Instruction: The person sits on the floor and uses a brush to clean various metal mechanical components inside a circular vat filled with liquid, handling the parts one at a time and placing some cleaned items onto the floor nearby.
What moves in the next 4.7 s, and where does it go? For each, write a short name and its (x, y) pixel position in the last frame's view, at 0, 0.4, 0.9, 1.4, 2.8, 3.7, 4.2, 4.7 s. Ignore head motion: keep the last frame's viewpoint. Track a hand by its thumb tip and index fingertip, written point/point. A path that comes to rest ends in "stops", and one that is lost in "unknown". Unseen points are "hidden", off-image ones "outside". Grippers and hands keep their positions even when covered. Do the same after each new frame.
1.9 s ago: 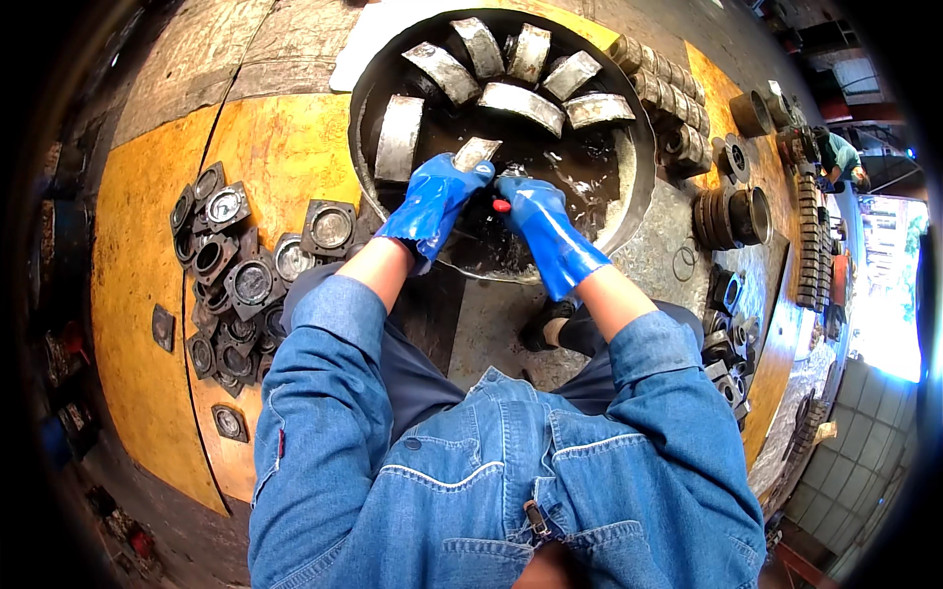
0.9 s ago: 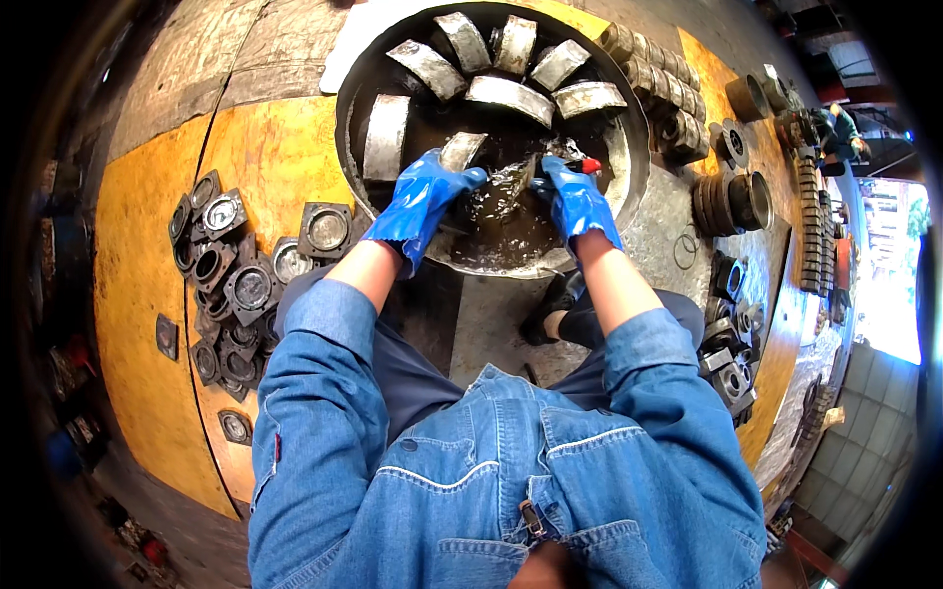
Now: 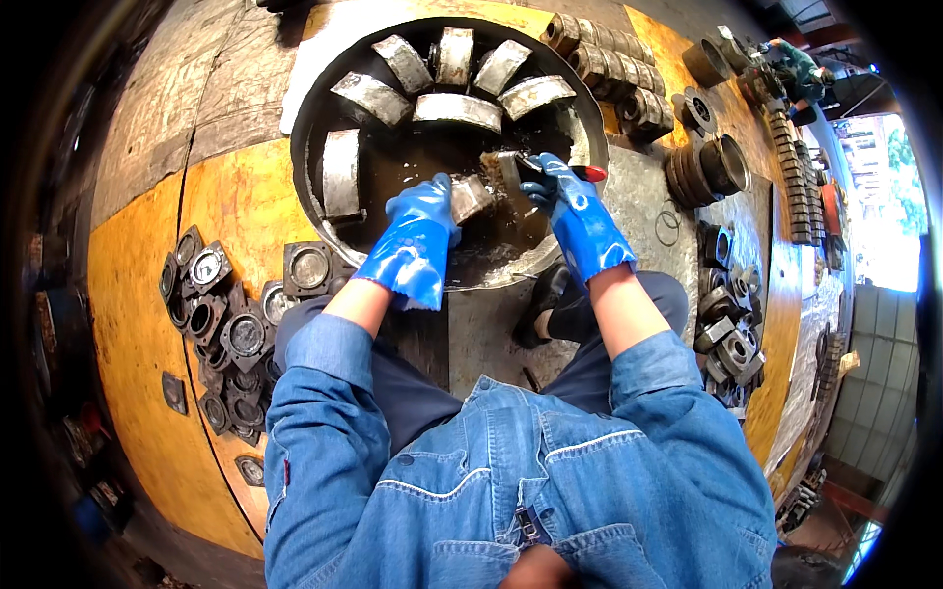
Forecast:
paintbrush with red-tipped handle: (539, 168) (519, 191) (525, 175) (509, 204) (470, 147) (499, 189) (516, 170) (494, 182)
metal bearing housing with curved top: (463, 205) (458, 212) (441, 220) (447, 220) (440, 217) (428, 201) (455, 217) (456, 222)
left hand: (447, 231)/(436, 191) (456, 229)/(436, 177) (393, 145)/(407, 150) (380, 136)/(407, 144) (457, 204)/(477, 228) (443, 189)/(451, 199) (477, 226)/(454, 227) (472, 241)/(431, 215)
right hand: (541, 161)/(530, 161) (509, 186)/(503, 191) (530, 163)/(516, 163) (498, 196)/(501, 209) (464, 144)/(460, 145) (495, 177)/(486, 189) (504, 159)/(493, 168) (484, 184)/(488, 191)

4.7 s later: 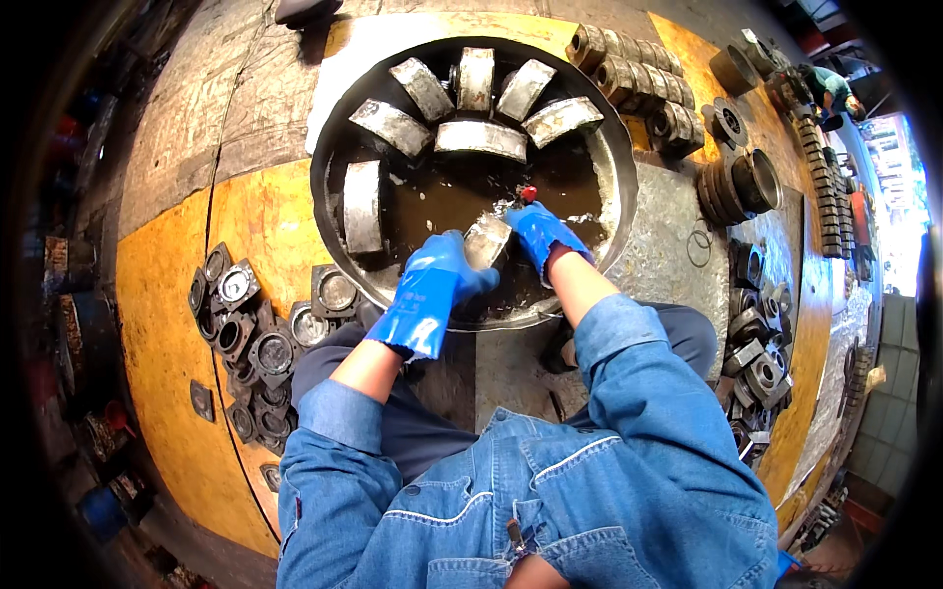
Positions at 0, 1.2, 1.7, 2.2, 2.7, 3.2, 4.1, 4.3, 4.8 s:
paintbrush with red-tipped handle: (519, 209) (556, 208) (479, 195) (473, 189) (459, 218) (493, 284) (501, 213) (484, 229) (470, 253)
metal bearing housing with curved top: (480, 250) (474, 227) (430, 229) (429, 228) (435, 237) (442, 236) (443, 234) (435, 238) (436, 239)
left hand: (494, 276)/(454, 246) (480, 234)/(491, 237) (435, 237)/(427, 238) (434, 232)/(428, 239) (400, 229)/(404, 210) (412, 222)/(412, 212) (419, 214)/(423, 231) (417, 216)/(415, 230) (408, 210)/(421, 224)
right hand: (508, 212)/(513, 218) (540, 199)/(533, 206) (478, 190)/(473, 193) (462, 192)/(460, 188) (440, 211)/(438, 214) (485, 290)/(486, 285) (502, 207)/(489, 202) (484, 227)/(468, 223) (468, 263)/(451, 252)

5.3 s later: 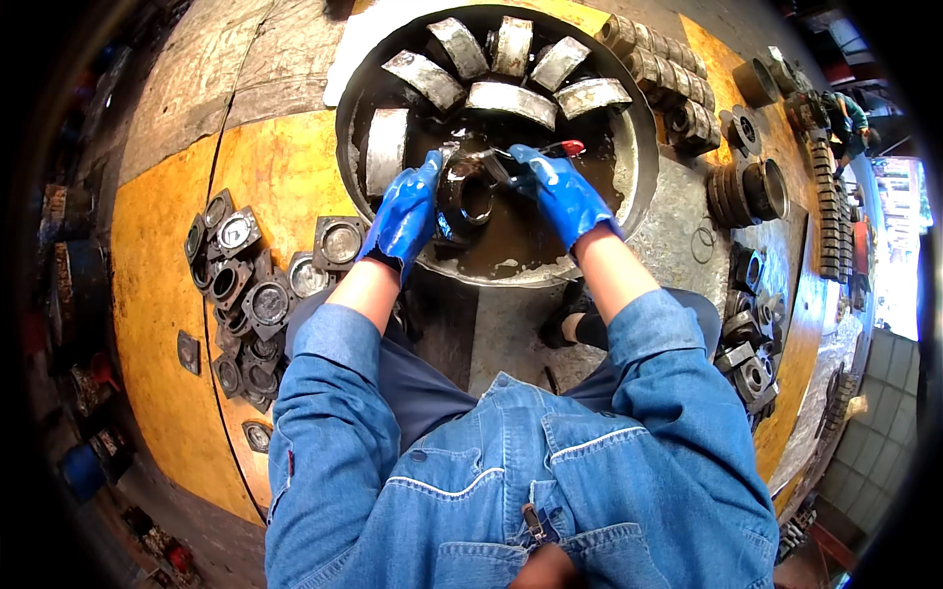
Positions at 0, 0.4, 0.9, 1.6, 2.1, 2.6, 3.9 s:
paintbrush with red-tipped handle: (528, 158) (532, 216) (551, 159) (534, 218) (495, 155) (512, 244) (545, 210)
metal bearing housing with curved top: (461, 194) (465, 195) (469, 194) (468, 193) (466, 188) (470, 194) (494, 210)
left hand: (431, 173)/(437, 164) (436, 176)/(444, 156) (453, 161)/(459, 167) (447, 181)/(466, 154) (443, 164)/(455, 165) (462, 165)/(457, 168) (509, 231)/(484, 175)
right hand: (521, 155)/(513, 166) (518, 208)/(517, 231) (544, 155)/(541, 163) (526, 222)/(520, 219) (476, 152)/(476, 155) (504, 247)/(500, 238) (540, 205)/(530, 188)

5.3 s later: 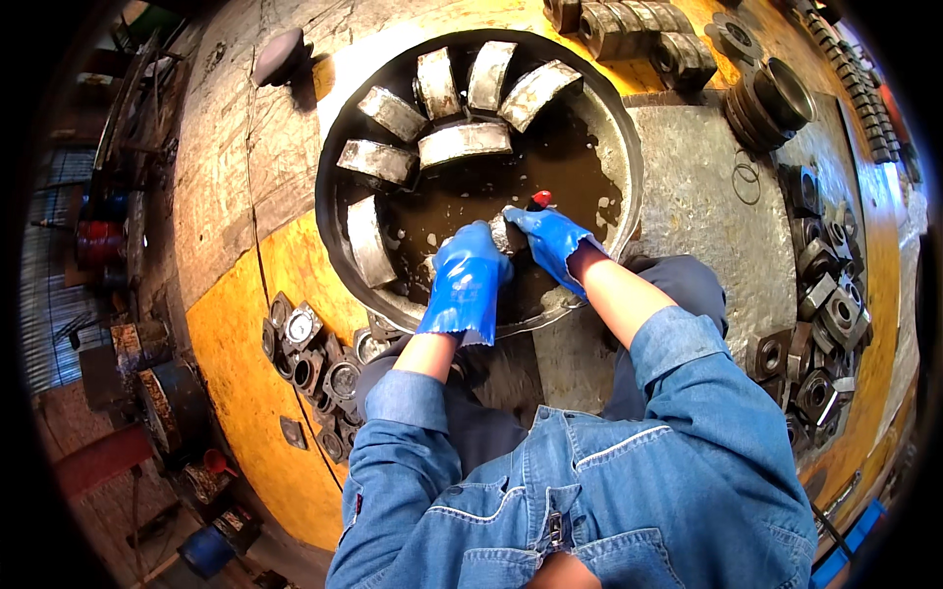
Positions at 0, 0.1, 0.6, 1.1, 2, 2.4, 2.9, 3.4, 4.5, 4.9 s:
paintbrush with red-tipped handle: (528, 216) (525, 216) (510, 206) (531, 195) (500, 229) (497, 217) (525, 203) (521, 194) (520, 198) (511, 198)
metal bearing housing with curved top: (498, 243) (498, 244) (475, 244) (460, 247) (463, 250) (462, 249) (465, 244) (472, 238) (459, 249) (456, 254)
left hand: (501, 264)/(482, 243) (501, 268)/(479, 243) (488, 278)/(449, 239) (465, 289)/(427, 261) (455, 296)/(420, 263) (455, 292)/(424, 258) (462, 290)/(425, 257) (460, 292)/(427, 259) (456, 290)/(431, 261) (454, 296)/(429, 269)
right hand: (511, 214)/(503, 226) (510, 215)/(509, 223) (494, 200)/(493, 209) (526, 198)/(521, 206) (493, 229)/(489, 228) (498, 216)/(497, 217) (523, 198)/(532, 198) (503, 200)/(507, 205) (513, 197)/(521, 210) (508, 197)/(516, 199)

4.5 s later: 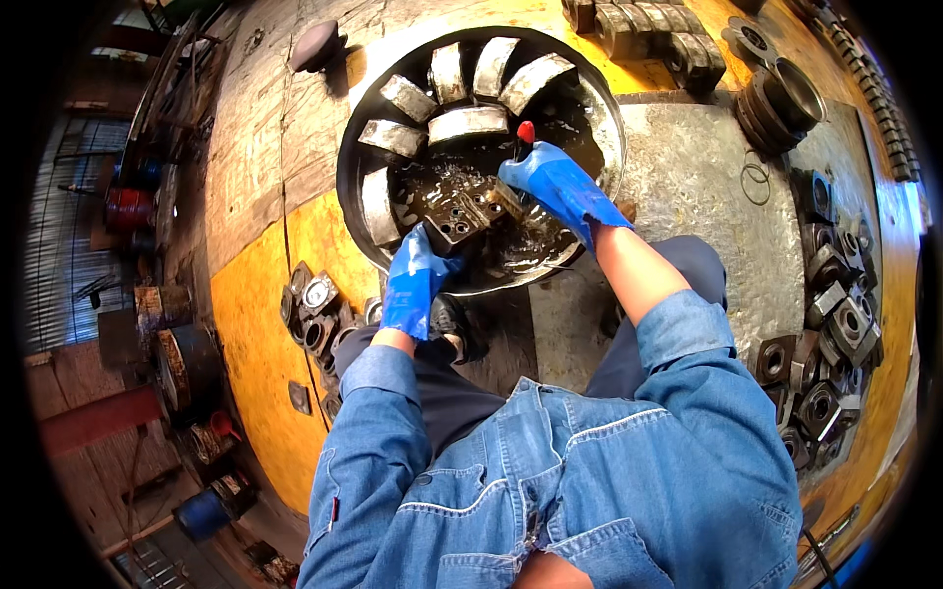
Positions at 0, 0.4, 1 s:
paintbrush with red-tipped handle: (514, 169) (514, 175) (476, 186)
right hand: (506, 167)/(516, 182) (510, 173)/(520, 177) (460, 195)/(473, 201)

